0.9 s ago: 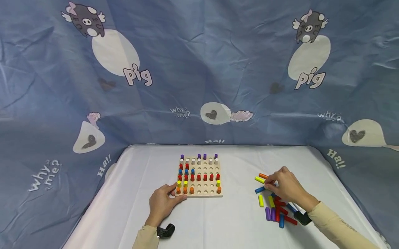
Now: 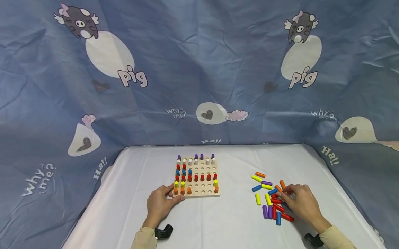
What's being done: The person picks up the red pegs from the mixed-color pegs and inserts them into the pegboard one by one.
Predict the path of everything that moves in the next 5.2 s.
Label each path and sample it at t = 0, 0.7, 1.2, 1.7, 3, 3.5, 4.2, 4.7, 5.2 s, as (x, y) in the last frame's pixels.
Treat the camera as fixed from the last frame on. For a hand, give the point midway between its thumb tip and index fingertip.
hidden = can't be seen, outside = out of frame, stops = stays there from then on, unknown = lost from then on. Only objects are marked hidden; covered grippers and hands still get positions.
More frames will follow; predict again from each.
red peg: (274, 196) (274, 196) (270, 194) (271, 182) (213, 162) (195, 164) (188, 167) stops
right hand: (277, 194) (270, 195) (269, 194) (268, 182) (211, 159) (191, 160) (183, 167) stops

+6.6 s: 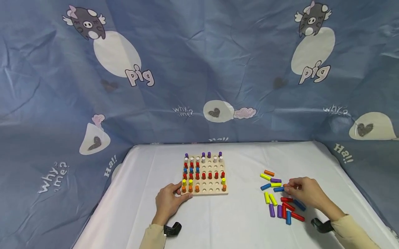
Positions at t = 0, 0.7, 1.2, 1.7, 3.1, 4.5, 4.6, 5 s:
red peg: (288, 206) (288, 206) (285, 206) (284, 203) (230, 155) (203, 163) stops
right hand: (281, 190) (288, 201) (285, 205) (284, 205) (229, 151) (197, 164) stops

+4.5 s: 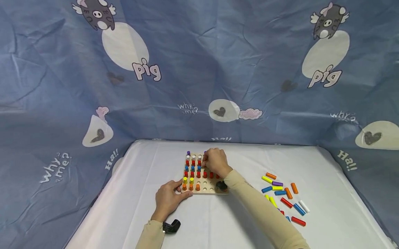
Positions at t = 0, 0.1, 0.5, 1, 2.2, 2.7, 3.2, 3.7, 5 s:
red peg: (282, 212) (282, 212) (282, 212) (282, 212) (282, 212) (282, 212) (283, 215) (284, 212) (247, 170)
right hand: (199, 162) (199, 162) (200, 162) (200, 163) (233, 168) (280, 200) (273, 214) (275, 213) (246, 166)

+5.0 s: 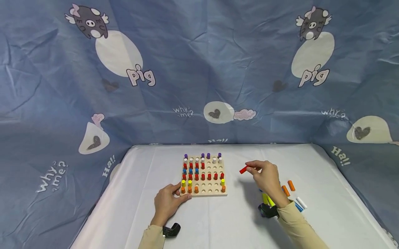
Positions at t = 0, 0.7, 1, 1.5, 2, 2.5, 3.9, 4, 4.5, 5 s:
red peg: (244, 169) (221, 161) (214, 161) (210, 167) (208, 165) hidden (209, 165) stops
right hand: (242, 166) (219, 158) (213, 158) (207, 164) (205, 164) (205, 163) (256, 168) (269, 173) (280, 199) (278, 204)

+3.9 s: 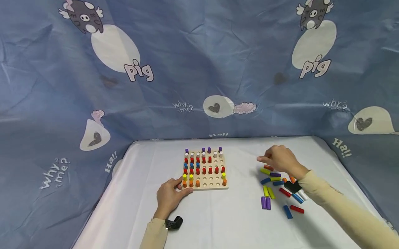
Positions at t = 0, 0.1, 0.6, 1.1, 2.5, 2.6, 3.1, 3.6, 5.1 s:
red peg: (285, 192) (285, 192) (285, 192) (282, 193) (229, 160) (224, 159) (217, 161) stops
right hand: (256, 162) (269, 166) (281, 192) (279, 196) (227, 158) (223, 156) (215, 158) stops

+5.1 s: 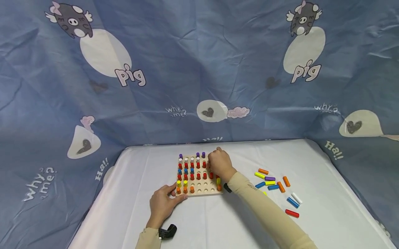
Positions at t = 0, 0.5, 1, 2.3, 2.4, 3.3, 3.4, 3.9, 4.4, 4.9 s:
red peg: (292, 213) (292, 213) hidden (289, 211) (289, 211) (288, 206) (289, 206) (287, 200) (282, 184) (271, 169)
right hand: (207, 163) (204, 165) (210, 163) (289, 213) (287, 212) (289, 209) (289, 209) (287, 201) (282, 184) (270, 167)

